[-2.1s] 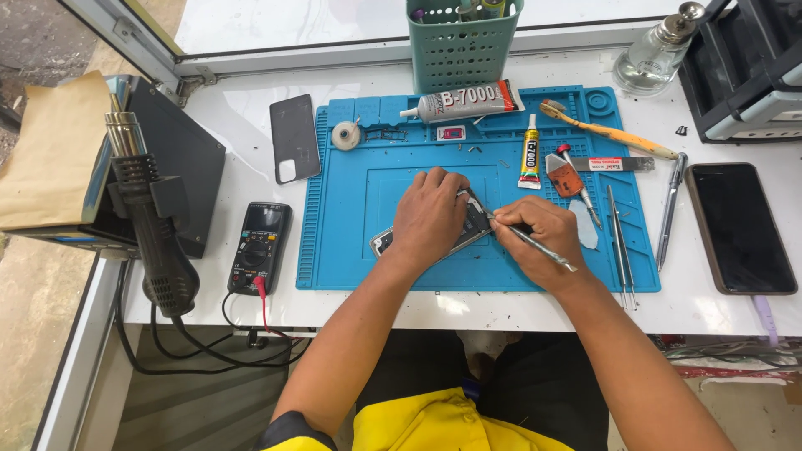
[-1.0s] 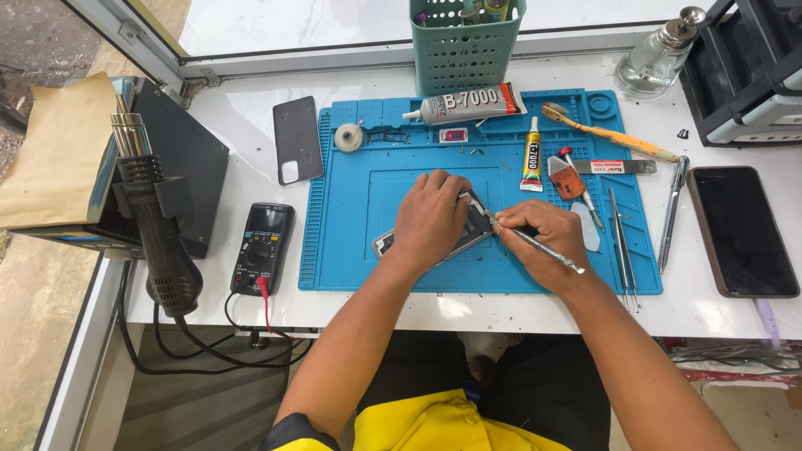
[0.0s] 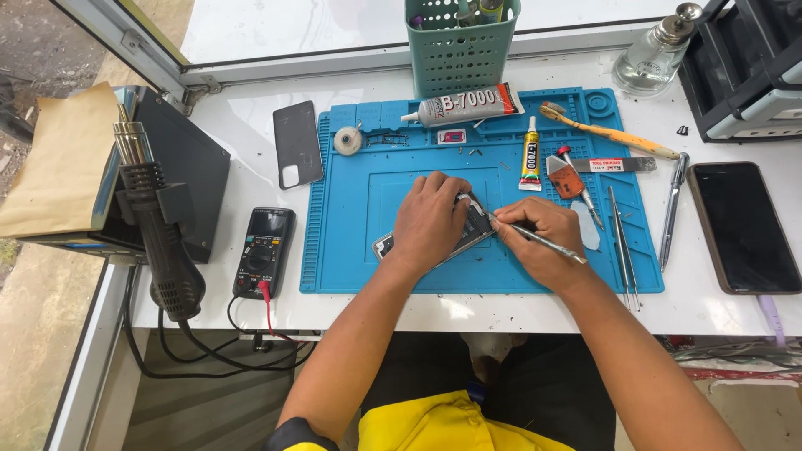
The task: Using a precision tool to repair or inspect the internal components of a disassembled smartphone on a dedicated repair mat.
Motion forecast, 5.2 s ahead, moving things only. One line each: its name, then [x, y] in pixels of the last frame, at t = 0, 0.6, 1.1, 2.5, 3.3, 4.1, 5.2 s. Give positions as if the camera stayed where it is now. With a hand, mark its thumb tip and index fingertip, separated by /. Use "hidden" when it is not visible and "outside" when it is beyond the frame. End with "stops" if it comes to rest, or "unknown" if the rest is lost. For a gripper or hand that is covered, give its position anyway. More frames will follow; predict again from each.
slim silver precision knife: [539, 239] [546, 234] [531, 239] [540, 232] [542, 222] [546, 226] [543, 231]
left hand: [463, 201]/[464, 190] [466, 203]/[471, 194] [466, 204]/[471, 195] [468, 204]/[473, 194] [470, 206]/[471, 202] [475, 194]/[469, 199] [471, 184]/[472, 176]

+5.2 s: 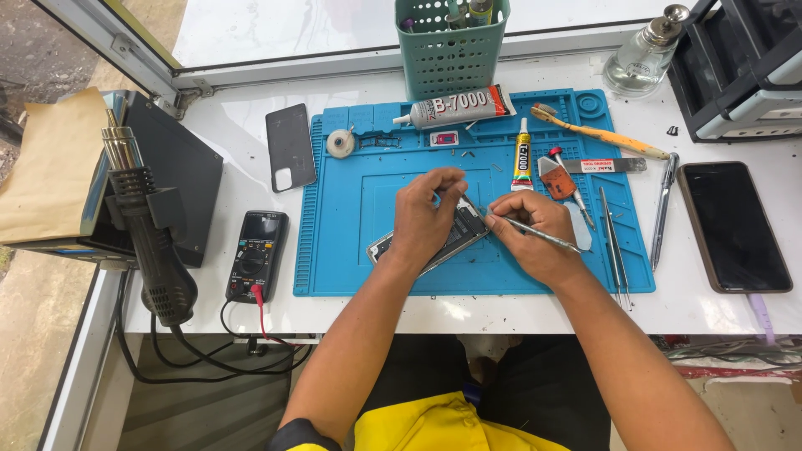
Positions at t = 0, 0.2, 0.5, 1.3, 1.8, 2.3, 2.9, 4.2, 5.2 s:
slim silver precision knife: [535, 232] [536, 229] [534, 236] [529, 238] [533, 236] [529, 237] [520, 237] [521, 213] [521, 235]
left hand: [464, 185]/[465, 177] [464, 212]/[484, 194] [387, 405]/[403, 395] [421, 306]/[437, 305] [478, 252]/[454, 190] [474, 246]/[457, 191] [484, 235]/[456, 194] stops

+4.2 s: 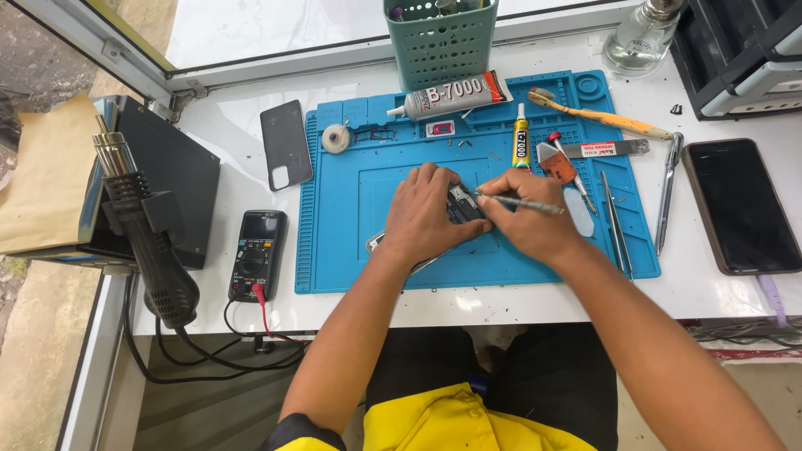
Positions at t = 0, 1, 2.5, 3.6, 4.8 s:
slim silver precision knife: [520, 202] [521, 224] stops

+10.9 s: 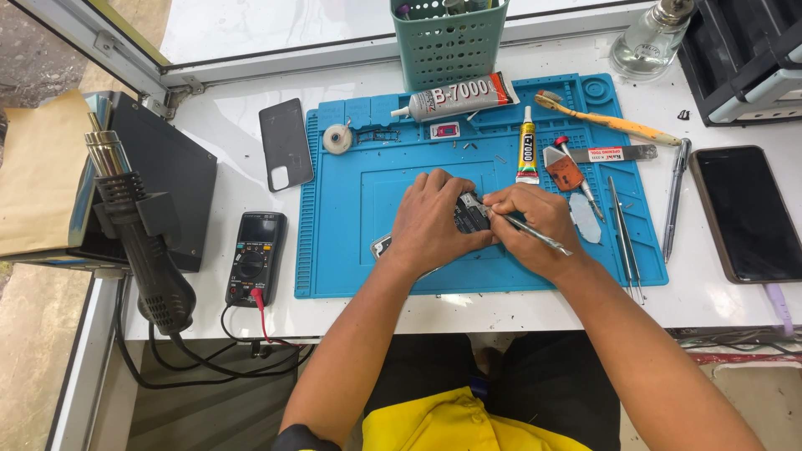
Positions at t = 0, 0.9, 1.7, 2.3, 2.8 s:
slim silver precision knife: [529, 231] [538, 218] [542, 217] stops
left hand: [497, 239]/[471, 190] [472, 193]/[472, 192] [476, 183]/[466, 189] [465, 170]/[455, 198] [491, 385]/[506, 380]
right hand: [489, 207]/[496, 215] [493, 200]/[503, 203] [497, 198]/[507, 201] stops

